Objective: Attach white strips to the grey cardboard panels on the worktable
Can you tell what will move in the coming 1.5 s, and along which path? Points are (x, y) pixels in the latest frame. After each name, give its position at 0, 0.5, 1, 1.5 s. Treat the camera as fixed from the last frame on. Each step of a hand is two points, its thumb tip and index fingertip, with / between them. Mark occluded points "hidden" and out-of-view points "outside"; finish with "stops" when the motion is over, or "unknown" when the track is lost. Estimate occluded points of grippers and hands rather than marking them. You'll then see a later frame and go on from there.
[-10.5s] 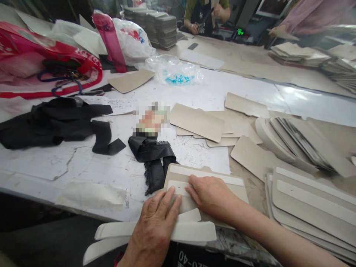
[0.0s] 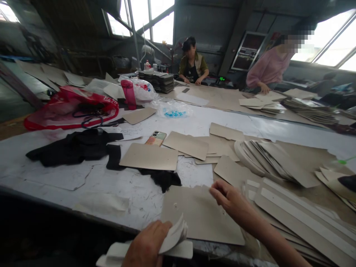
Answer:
grey cardboard panel: (203, 215) (196, 214) (195, 212) (192, 210)
bundle of white strips: (150, 246) (149, 196) (155, 222) (143, 215)
left hand: (158, 247)/(176, 228) (158, 175)/(162, 174) (158, 214)/(170, 200) (142, 212)/(157, 193)
right hand: (210, 189)/(215, 197) (191, 189)/(192, 193) (176, 189)/(178, 191) (176, 189)/(178, 192)

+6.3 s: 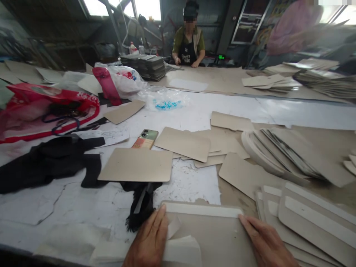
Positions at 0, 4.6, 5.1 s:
bundle of white strips: (150, 252) hidden outside
wide white strip with holes: hidden (254, 148) outside
right hand: (255, 241)/(242, 218) (263, 150)/(257, 153) outside

